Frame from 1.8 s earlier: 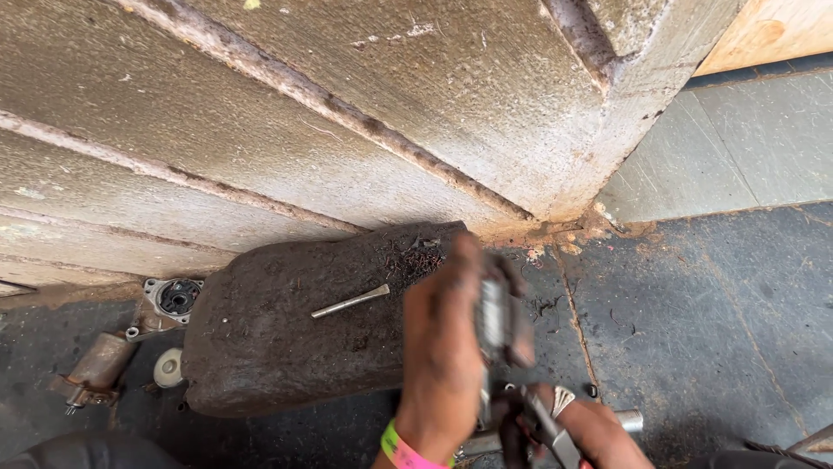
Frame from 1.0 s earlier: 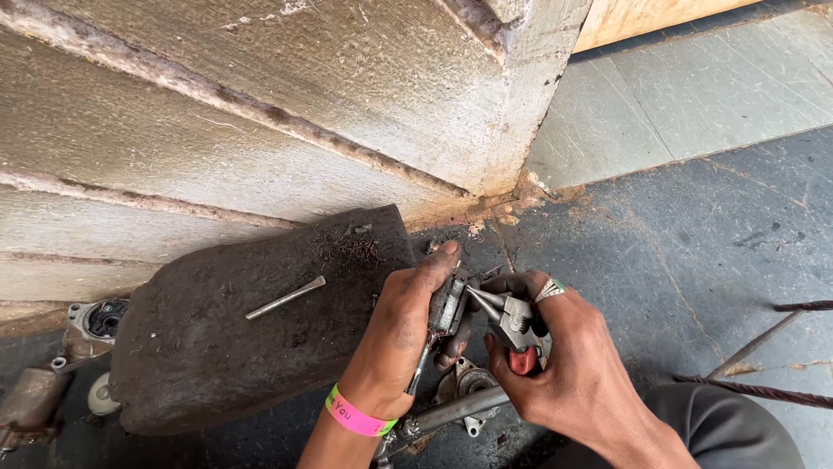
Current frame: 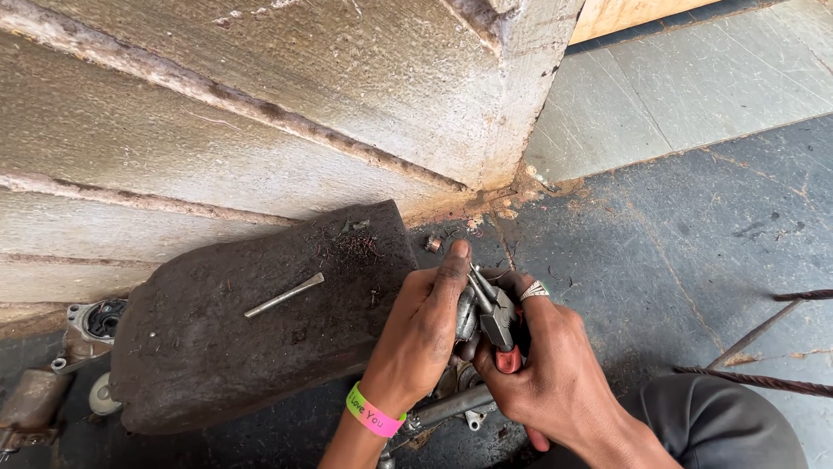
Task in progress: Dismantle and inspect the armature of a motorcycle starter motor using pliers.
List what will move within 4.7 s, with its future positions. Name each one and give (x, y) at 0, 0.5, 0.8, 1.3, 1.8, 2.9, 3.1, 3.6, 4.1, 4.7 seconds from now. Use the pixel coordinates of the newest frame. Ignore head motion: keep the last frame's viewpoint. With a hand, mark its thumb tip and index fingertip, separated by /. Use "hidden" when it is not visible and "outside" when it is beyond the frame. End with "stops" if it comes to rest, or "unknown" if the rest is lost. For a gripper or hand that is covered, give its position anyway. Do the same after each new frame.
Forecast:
starter motor armature: (466, 315) (443, 318) (448, 327) (455, 345) (454, 348) (463, 315) (458, 310) (413, 281) (425, 296) (412, 286)
red-handled circlip pliers: (498, 326) (484, 326) (489, 338) (494, 351) (492, 366) (510, 331) (514, 327) (515, 325) (505, 319) (502, 337)
left hand: (458, 246)/(461, 324) (450, 247)/(460, 317) (472, 260)/(464, 327) (472, 266)/(464, 347) (470, 262)/(453, 335) (447, 239)/(435, 311) (434, 237)/(446, 305) (400, 234)/(426, 261) (432, 248)/(440, 265) (415, 239)/(425, 262)
right hand: (485, 352)/(486, 285) (484, 366)/(478, 294) (484, 370)/(483, 369) (489, 389)/(512, 424) (479, 400)/(460, 418) (475, 386)/(515, 367) (474, 389)/(524, 372) (474, 388)/(521, 375) (486, 379)/(484, 351) (509, 358)/(460, 371)

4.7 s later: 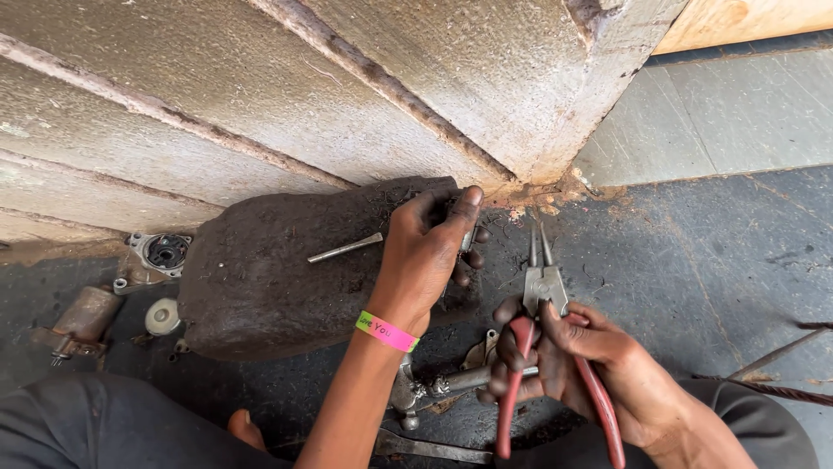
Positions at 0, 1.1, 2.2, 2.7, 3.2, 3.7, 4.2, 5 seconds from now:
starter motor armature: (465, 237) (511, 279) (515, 271) (518, 257) (527, 251) (519, 251) (514, 248) (490, 254)
red-handled circlip pliers: (544, 292) (532, 315) (558, 304) (596, 260) (558, 319) (561, 328) (554, 315) (532, 306)
left hand: (477, 192)/(478, 218) (540, 236)/(487, 293) (546, 310)/(541, 308) (528, 295)/(528, 280) (539, 283)/(541, 266) (533, 289)/(548, 264) (536, 284)/(542, 266) (525, 282)/(511, 278)
right hand: (549, 309)/(498, 319) (537, 333)/(498, 362) (547, 328)/(533, 355) (571, 289)/(581, 330) (565, 333)/(523, 350) (584, 346)/(526, 373) (567, 327)/(527, 357) (518, 314)/(518, 343)

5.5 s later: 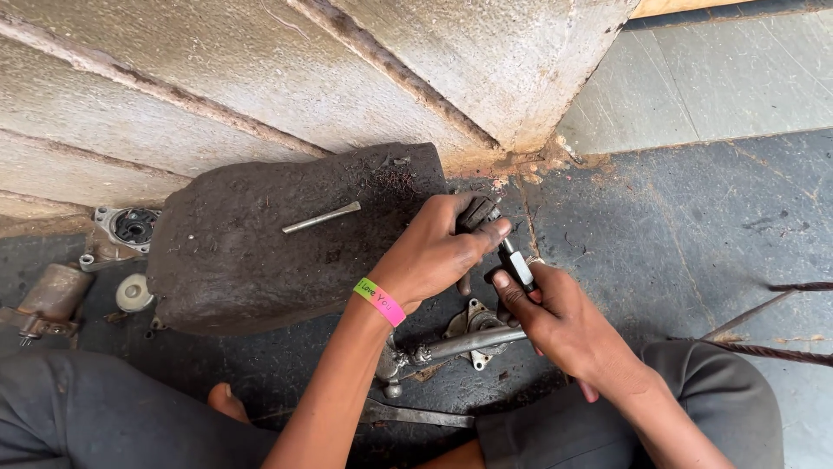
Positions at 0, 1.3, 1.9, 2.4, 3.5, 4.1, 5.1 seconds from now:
starter motor armature: (478, 216) (515, 203) (509, 206) (496, 213) (494, 210) (488, 171) (453, 183)
red-handled circlip pliers: (518, 270) (543, 278) (540, 276) (533, 272) (541, 271) (537, 277) (514, 232)
left hand: (512, 228)/(490, 244) (516, 217)/(541, 186) (523, 221)/(536, 204) (516, 225)/(511, 230) (537, 227)/(524, 229) (510, 206)/(522, 182) (500, 187)/(453, 176)
right hand: (493, 278)/(520, 315) (570, 320)/(525, 292) (543, 300)/(524, 298) (523, 291)/(528, 288) (532, 291)/(547, 268) (595, 299)/(549, 299) (508, 282)/(543, 228)

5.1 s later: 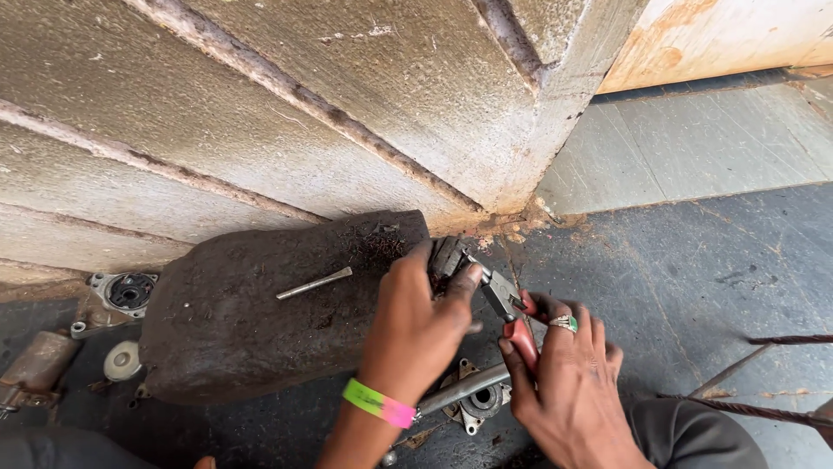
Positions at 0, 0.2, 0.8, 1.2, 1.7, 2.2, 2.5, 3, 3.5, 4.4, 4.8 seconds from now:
starter motor armature: (446, 258) (460, 257) (498, 273) (453, 267) (468, 275) (478, 282) (477, 286) (476, 288) (480, 287) (510, 280) (453, 300)
red-handled circlip pliers: (505, 298) (517, 304) (518, 307) (518, 310) (536, 294) (546, 298) (536, 302) (542, 323) (540, 319) (560, 308) (521, 325)
left hand: (489, 263)/(446, 250) (494, 271)/(489, 267) (514, 304)/(522, 249) (487, 284)/(458, 251) (498, 306)/(485, 282) (507, 309)/(485, 264) (507, 314)/(498, 274) (509, 304)/(505, 269) (486, 303)/(516, 250) (471, 271)/(495, 286) (452, 243)/(461, 297)
right hand: (501, 347)/(532, 294) (505, 357)/(556, 300) unknown

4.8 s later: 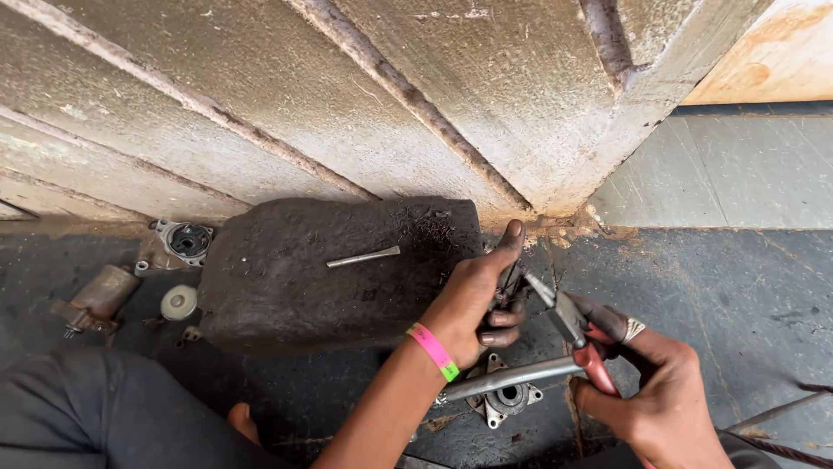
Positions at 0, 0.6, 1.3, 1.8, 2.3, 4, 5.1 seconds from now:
starter motor armature: (508, 284) (514, 282) (497, 276) (481, 257) (482, 261) (351, 232) (258, 339)
red-handled circlip pliers: (569, 322) (568, 300) (565, 320) (546, 361) (538, 357) (450, 388) (503, 448)
left hand: (515, 226)/(516, 283) (520, 230)/(510, 279) (500, 227)/(508, 276) (483, 207)/(495, 250) (487, 211)/(491, 258) (346, 180)/(374, 205) (275, 225)/(302, 275)
right hand: (578, 388)/(576, 327) (567, 375)/(571, 305) (567, 398)/(573, 349) (576, 458)/(560, 418) (567, 434)/(552, 389) outside/(437, 428) (646, 466)/(607, 440)

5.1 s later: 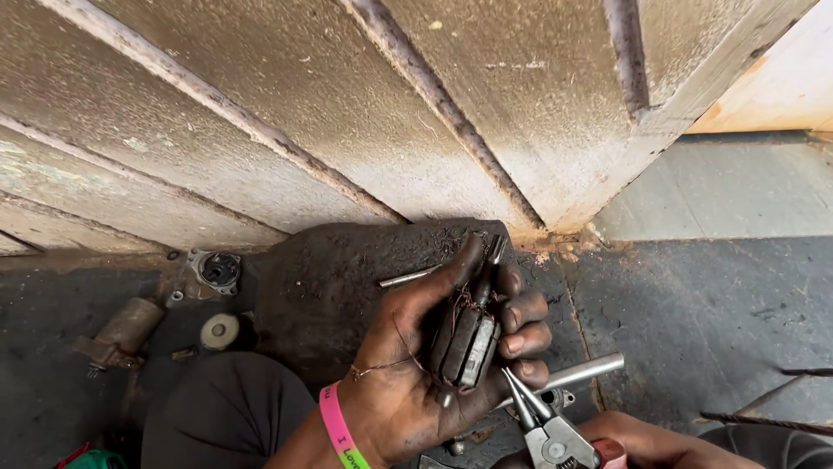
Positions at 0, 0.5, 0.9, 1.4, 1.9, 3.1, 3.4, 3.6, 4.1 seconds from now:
starter motor armature: (465, 345) (497, 362) (499, 363) (507, 364) (505, 358) (501, 359) (499, 353) (491, 344) (486, 322)
red-handled circlip pliers: (560, 444) (560, 439) (560, 435) (561, 429) (570, 418) (585, 422) (573, 415) (564, 400) (565, 369)
left hand: (462, 245)/(504, 287) (515, 254)/(540, 324) (521, 255)/(547, 329) (539, 261)/(557, 337) (533, 269)/(555, 318) (534, 273)/(551, 330) (526, 266)/(542, 311) (518, 263)/(535, 305) (502, 246)/(518, 282)

